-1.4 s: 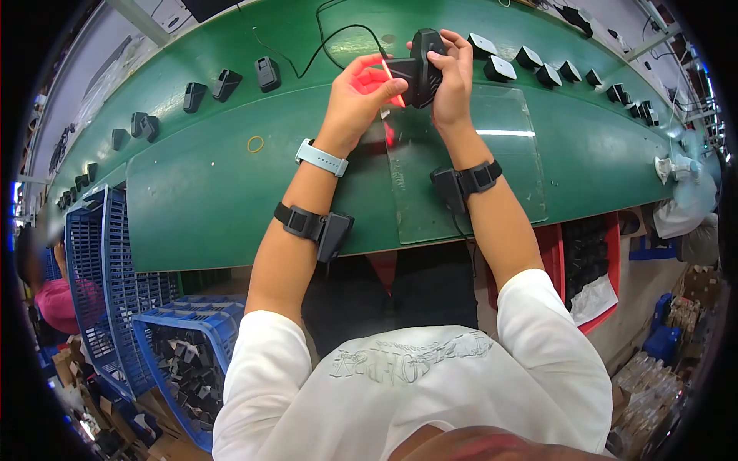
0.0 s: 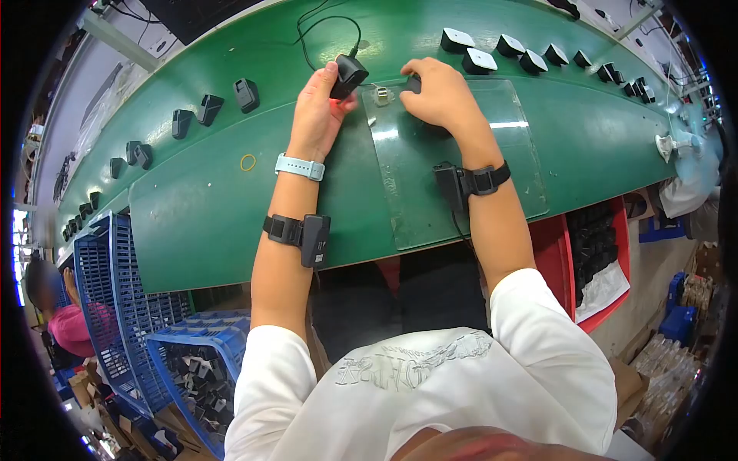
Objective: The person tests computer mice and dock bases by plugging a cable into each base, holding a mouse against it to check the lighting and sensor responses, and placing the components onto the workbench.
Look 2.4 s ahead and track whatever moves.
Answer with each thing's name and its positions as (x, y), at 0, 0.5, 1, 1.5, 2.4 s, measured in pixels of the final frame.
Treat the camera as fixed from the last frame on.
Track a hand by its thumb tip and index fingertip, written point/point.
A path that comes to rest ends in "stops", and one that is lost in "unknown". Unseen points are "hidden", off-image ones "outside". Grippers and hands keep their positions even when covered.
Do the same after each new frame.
black dock base with light-up rim: (347, 76) (361, 79) stops
black cable: (338, 16) (362, 20) (360, 25) (359, 25) (381, 25)
left hand: (329, 64)/(344, 71) (344, 68)/(359, 69) (349, 68)/(359, 72) (348, 68)/(361, 72) (378, 95)/(360, 64)
right hand: (408, 86)/(408, 62) (364, 86)/(369, 64) (366, 86)/(370, 66) (363, 87)/(373, 68) (379, 60)/(382, 62)

